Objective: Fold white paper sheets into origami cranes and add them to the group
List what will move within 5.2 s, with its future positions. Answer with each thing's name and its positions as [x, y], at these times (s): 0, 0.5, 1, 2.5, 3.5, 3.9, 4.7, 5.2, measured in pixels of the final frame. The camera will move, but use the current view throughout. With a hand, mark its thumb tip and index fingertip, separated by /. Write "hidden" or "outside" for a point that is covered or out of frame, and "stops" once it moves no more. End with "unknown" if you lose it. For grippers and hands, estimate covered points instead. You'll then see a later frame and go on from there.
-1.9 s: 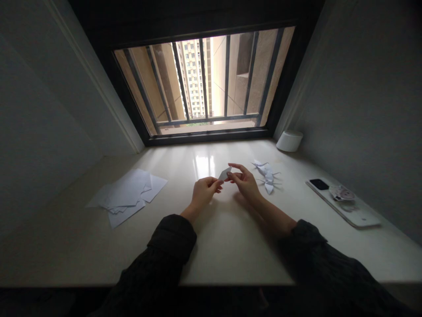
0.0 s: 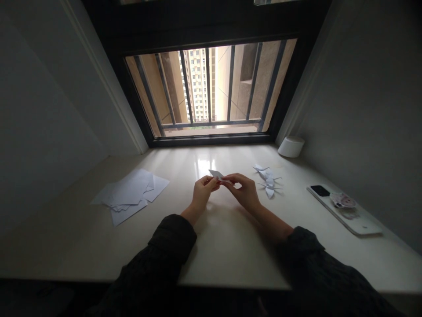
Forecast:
partly folded white paper crane: [217, 175] [218, 176] [218, 176] [220, 176] [222, 177] [223, 179] [221, 176] [227, 176]

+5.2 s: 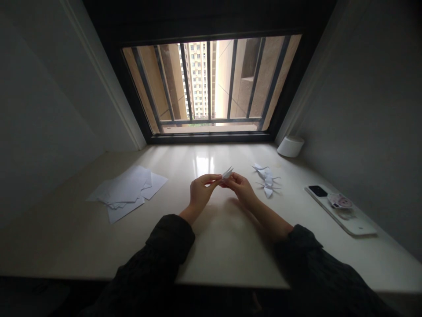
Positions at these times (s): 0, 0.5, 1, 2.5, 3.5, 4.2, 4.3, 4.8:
partly folded white paper crane: [226, 175] [229, 178] [227, 177] [224, 179] [221, 183] stops
left hand: [223, 182]/[222, 176] [222, 182]/[224, 179] [221, 181]/[221, 178] [218, 180]/[218, 180] [221, 183]/[220, 185] [223, 184]/[222, 188] [222, 180]/[221, 183] [224, 182]/[225, 184]

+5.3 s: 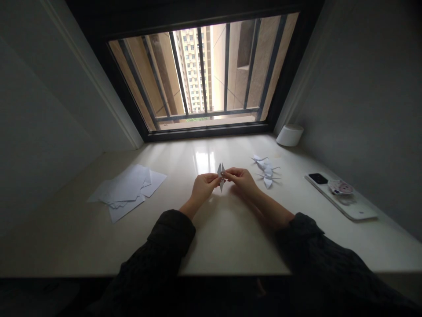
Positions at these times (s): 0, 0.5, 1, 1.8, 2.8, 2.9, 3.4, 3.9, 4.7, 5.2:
left hand: [224, 177]/[225, 178] [224, 180]/[226, 180] [215, 174]/[216, 176] [216, 175]/[217, 178] [214, 174]/[214, 179] [214, 175]/[215, 179] [215, 175]/[215, 180] [215, 174]/[216, 177] [222, 176]/[223, 179] [222, 175]/[222, 177]

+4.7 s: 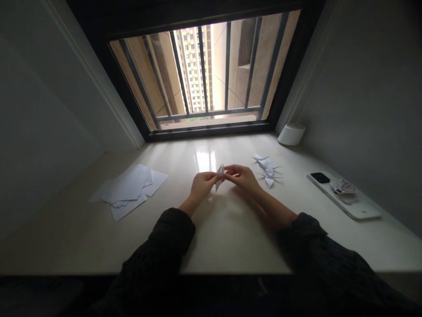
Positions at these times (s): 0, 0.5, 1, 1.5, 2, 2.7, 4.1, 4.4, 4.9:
left hand: [223, 175]/[224, 179] [222, 175]/[223, 177] [220, 170]/[220, 172] [216, 169]/[218, 173] [219, 169]/[221, 172] [223, 172]/[223, 176] [220, 169]/[223, 174] stops
right hand: [222, 175]/[222, 170] [222, 176]/[220, 175] [222, 177]/[219, 168] [221, 182]/[216, 173] [221, 181]/[219, 175] [224, 178]/[221, 179] [223, 175]/[221, 175] [222, 175]/[222, 176] [223, 174]/[224, 171]

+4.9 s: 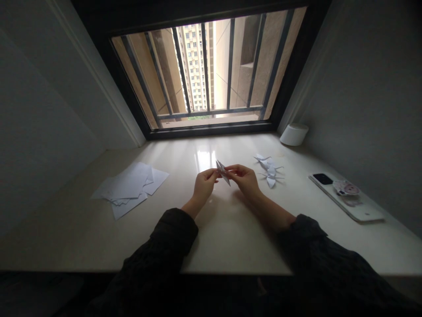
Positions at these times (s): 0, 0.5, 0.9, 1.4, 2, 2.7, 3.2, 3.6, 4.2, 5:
left hand: [220, 169]/[225, 172] [221, 170]/[224, 173] [220, 168]/[224, 170] [219, 168]/[223, 169] [218, 167]/[220, 166] [224, 171]/[225, 174] [214, 165]/[219, 165] [220, 170]/[225, 177] stops
right hand: [224, 173]/[224, 170] [224, 173]/[225, 172] [222, 173]/[227, 168] [222, 173]/[221, 177] [221, 176]/[222, 180] [225, 173]/[224, 172] [228, 174]/[219, 169] [223, 179]/[221, 175] [224, 178]/[221, 176] [223, 174]/[224, 173]

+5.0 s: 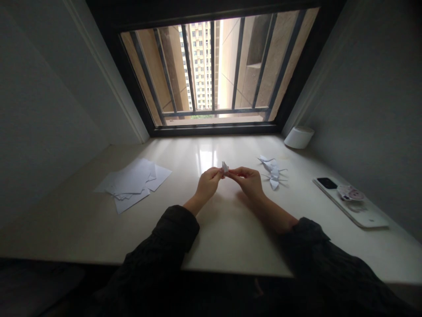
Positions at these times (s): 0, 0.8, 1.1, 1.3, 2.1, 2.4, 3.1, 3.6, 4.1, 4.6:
left hand: [224, 169]/[229, 175] [224, 168]/[228, 175] [225, 170]/[228, 168] [225, 170]/[228, 170] [222, 167]/[227, 168] [227, 170]/[229, 168] [229, 174]/[228, 159] [226, 171]/[228, 165] [227, 171]/[226, 167] [228, 172]/[227, 169]

